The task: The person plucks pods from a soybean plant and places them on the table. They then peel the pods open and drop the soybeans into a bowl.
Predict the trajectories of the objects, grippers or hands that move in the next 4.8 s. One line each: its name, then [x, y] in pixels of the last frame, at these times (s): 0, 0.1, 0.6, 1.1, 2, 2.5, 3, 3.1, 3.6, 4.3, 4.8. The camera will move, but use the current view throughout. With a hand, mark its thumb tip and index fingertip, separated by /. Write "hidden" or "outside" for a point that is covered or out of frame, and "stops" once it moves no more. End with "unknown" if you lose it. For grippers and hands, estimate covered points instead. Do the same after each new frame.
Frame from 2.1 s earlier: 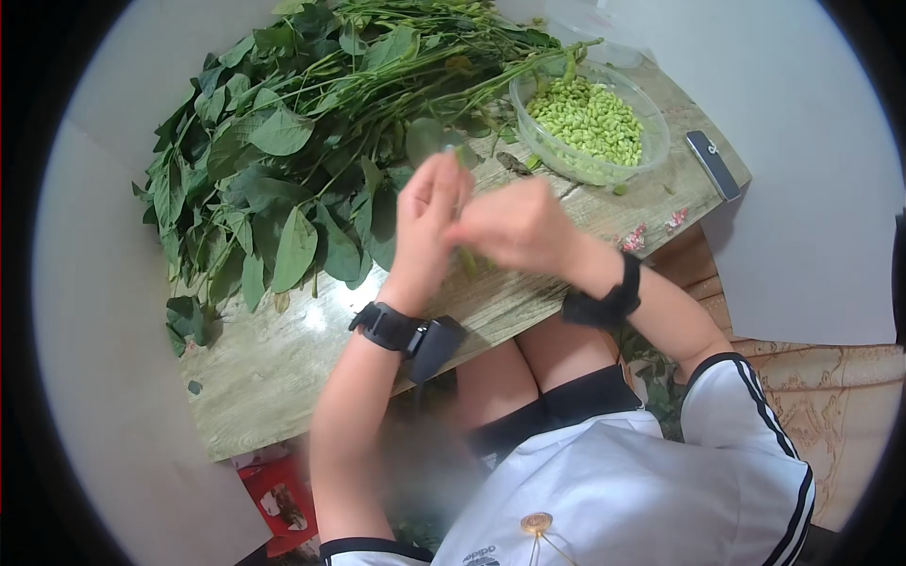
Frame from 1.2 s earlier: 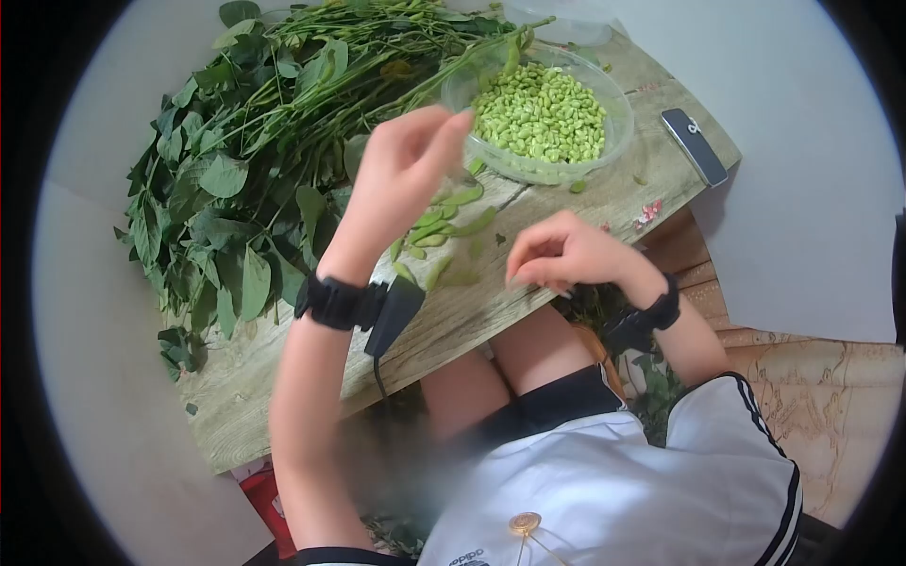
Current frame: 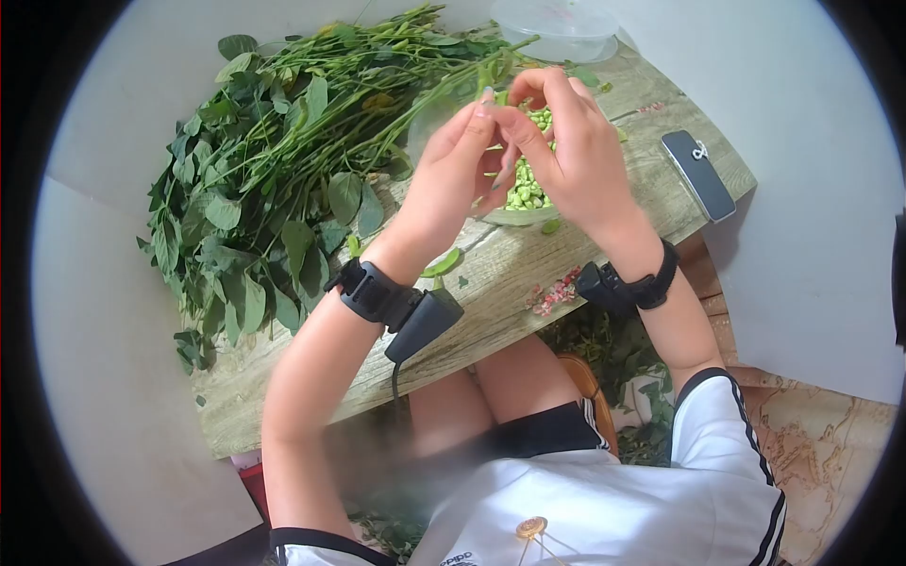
green soybean pod: [501, 99] [496, 99] [510, 124] [494, 132] [471, 122] [474, 117] [485, 128] [488, 128] [491, 138] [478, 129] [483, 147]
left hand: [490, 104]/[515, 134] [483, 99]/[512, 122] [495, 98]/[490, 177] [488, 106]/[476, 177] [456, 105]/[479, 148] [471, 117]/[481, 145] [462, 129]/[465, 177] [465, 132]/[468, 176] [476, 140]/[484, 167] [474, 143]/[478, 161] [491, 162]/[486, 165]
right hand: [499, 109]/[519, 98] [502, 117]/[516, 83] [522, 135]/[508, 107] [492, 155]/[504, 132] [476, 117]/[481, 129] [483, 103]/[481, 132] [495, 126]/[491, 121] [498, 131]/[498, 122] [505, 144]/[498, 132] [481, 116]/[492, 137] [487, 137]/[509, 158]

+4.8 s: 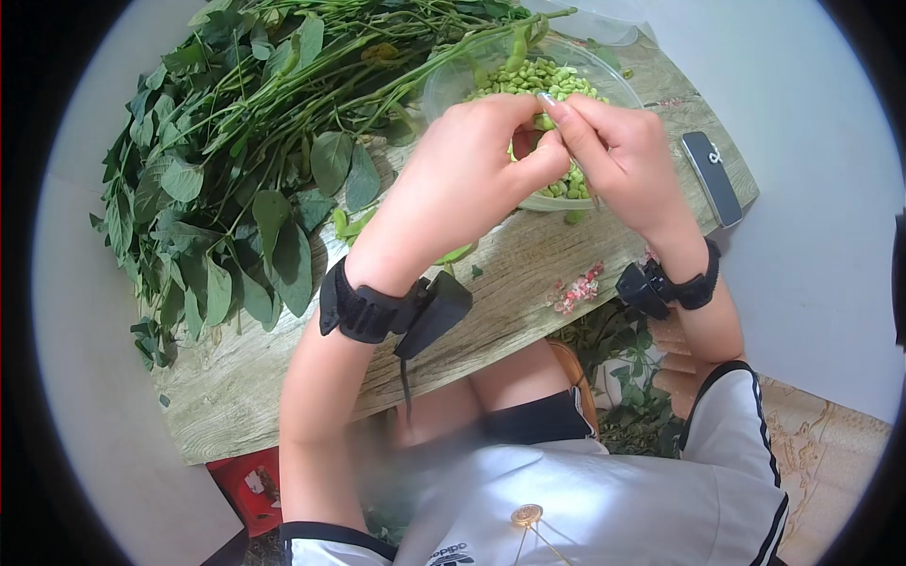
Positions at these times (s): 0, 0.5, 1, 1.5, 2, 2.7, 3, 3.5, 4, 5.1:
green soybean pod: [544, 122] [598, 112] hidden hidden hidden hidden hidden hidden hidden hidden
short green soybean pod: [575, 216] [575, 216] [575, 216] [575, 216] [575, 216] [523, 231] [462, 218] [336, 199] [349, 206] [338, 196]
left hand: [558, 142]/[541, 143] [482, 101]/[497, 84] [390, 240]/[393, 215] [406, 233]/[401, 217] [410, 222]/[410, 209] [392, 212]/[409, 221] [340, 223]/[367, 250] [284, 211]/[330, 217] [306, 215]/[343, 222] [293, 205]/[332, 219]
right hand: [554, 111]/[566, 139] [604, 109]/[613, 134] [705, 276]/[695, 250] [582, 240]/[587, 225] [543, 240]/[567, 221] [521, 240]/[531, 256] [358, 209]/[368, 240] [326, 223]/[291, 184] [326, 230]/[308, 192] [328, 222]/[303, 187]

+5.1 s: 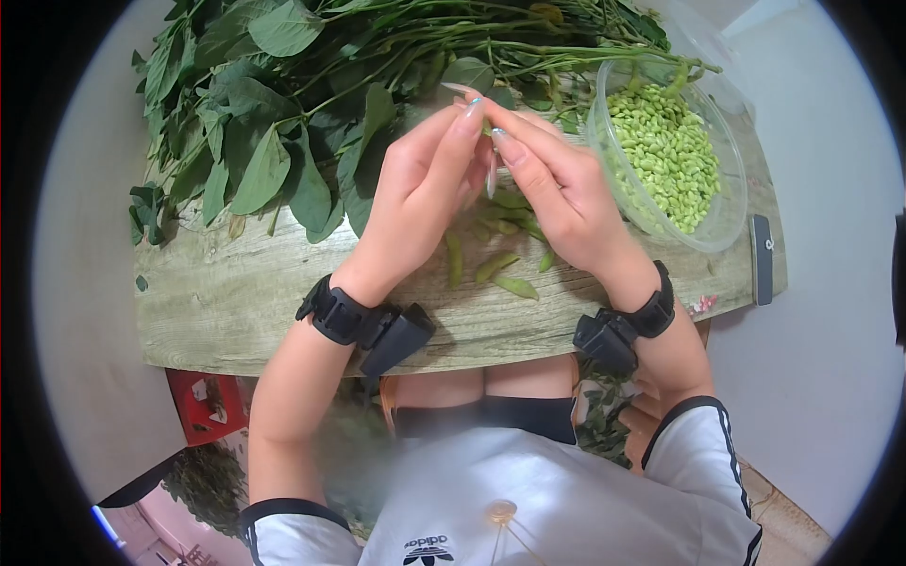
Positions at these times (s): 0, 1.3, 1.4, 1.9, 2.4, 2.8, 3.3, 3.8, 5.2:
short green soybean pod: [487, 127] hidden hidden [484, 137] [487, 132] [492, 128] [495, 129] [507, 123] hidden
left hand: [472, 112]/[496, 150] [490, 140]/[488, 146] [489, 141]/[484, 146] [484, 155]/[472, 163] [477, 149]/[483, 154] [469, 113]/[489, 147] [474, 120]/[487, 154] [476, 124]/[486, 165] [522, 135]/[482, 178]
right hand: [505, 151]/[480, 99] [507, 161]/[498, 131] [503, 161]/[495, 129] [496, 164]/[485, 128] [506, 145]/[492, 121] [505, 141]/[487, 114] [504, 138]/[476, 114] [513, 134]/[506, 111] [519, 177]/[511, 139]

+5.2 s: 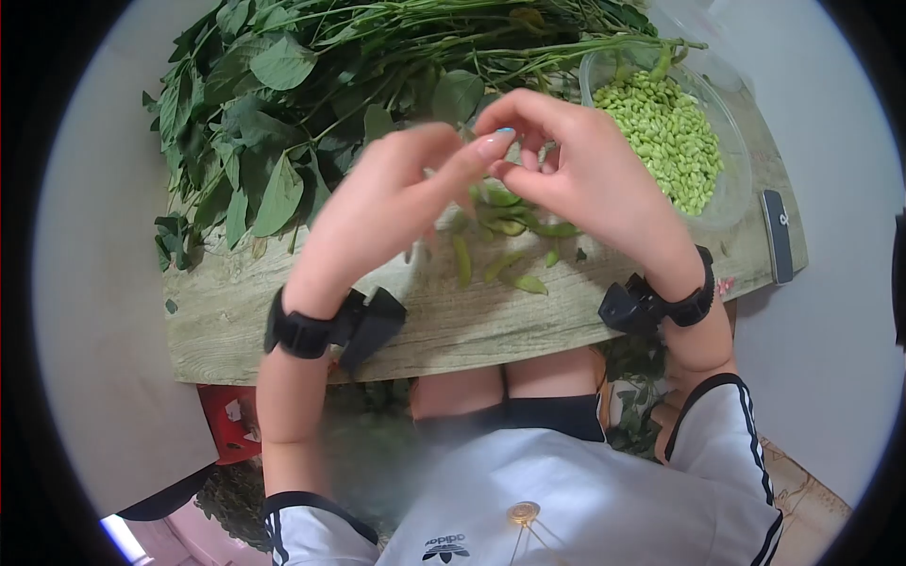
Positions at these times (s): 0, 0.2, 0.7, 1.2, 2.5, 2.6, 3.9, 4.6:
long green soybean pod: hidden [444, 130] [480, 129] [472, 118] [473, 147] [473, 147] [471, 155] [481, 157]
left hand: [498, 134]/[474, 180] [477, 135]/[481, 182] [449, 119]/[520, 181] [466, 140]/[495, 166] [431, 141]/[471, 173] [443, 144]/[472, 173] [455, 152]/[467, 174] [464, 129]/[474, 182]
right hand: [507, 175]/[496, 140] [483, 178]/[488, 130] [495, 149]/[481, 113] [492, 157]/[474, 119] [491, 167]/[492, 142] [491, 168]/[493, 143] [494, 169]/[506, 165] [489, 169]/[503, 160]

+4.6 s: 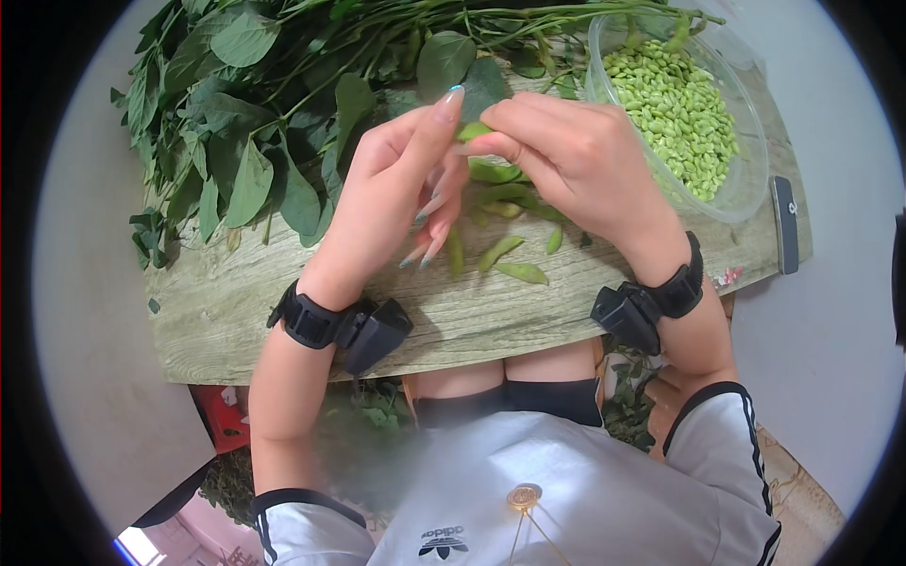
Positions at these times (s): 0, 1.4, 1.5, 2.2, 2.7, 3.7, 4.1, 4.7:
long green soybean pod: [473, 132] [462, 151] [459, 151] [451, 139] [457, 161] stops
left hand: [451, 99]/[464, 163] [447, 109]/[476, 138] [439, 108]/[476, 134] [437, 105]/[464, 135] [444, 118]/[464, 141] [435, 116]/[450, 122] [437, 118]/[452, 122] [438, 116]/[452, 132]
right hand: [482, 146]/[499, 134] [479, 115]/[481, 160] [481, 111]/[483, 162] [461, 156]/[453, 116] [470, 128]/[444, 120] [480, 123]/[447, 113] [482, 123]/[452, 121] [482, 132]/[457, 114]

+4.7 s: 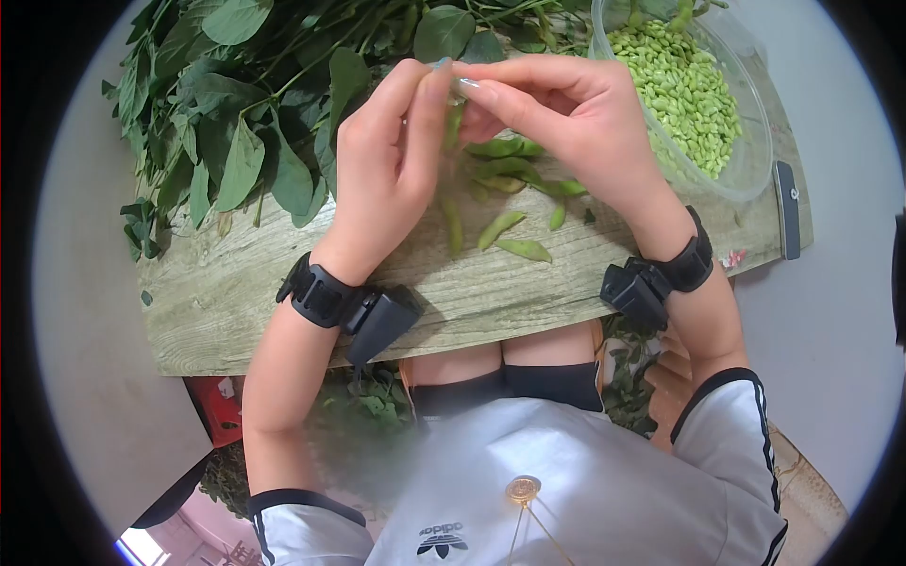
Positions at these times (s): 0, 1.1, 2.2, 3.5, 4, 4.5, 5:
long green soybean pod: [453, 122] [441, 109] [448, 110] [469, 118] [489, 83] [445, 100] [459, 105]
left hand: [437, 80]/[451, 99] [424, 67]/[448, 98] [423, 78]/[437, 93] [446, 75]/[466, 112] [460, 90]/[484, 130] [357, 36]/[400, 81] [425, 60]/[432, 172]
right hand: [484, 95]/[457, 77] [486, 66]/[463, 52] [486, 74]/[465, 60] [590, 33]/[585, 20] [495, 87]/[489, 120] [458, 128]/[480, 139] [469, 111]/[493, 92]

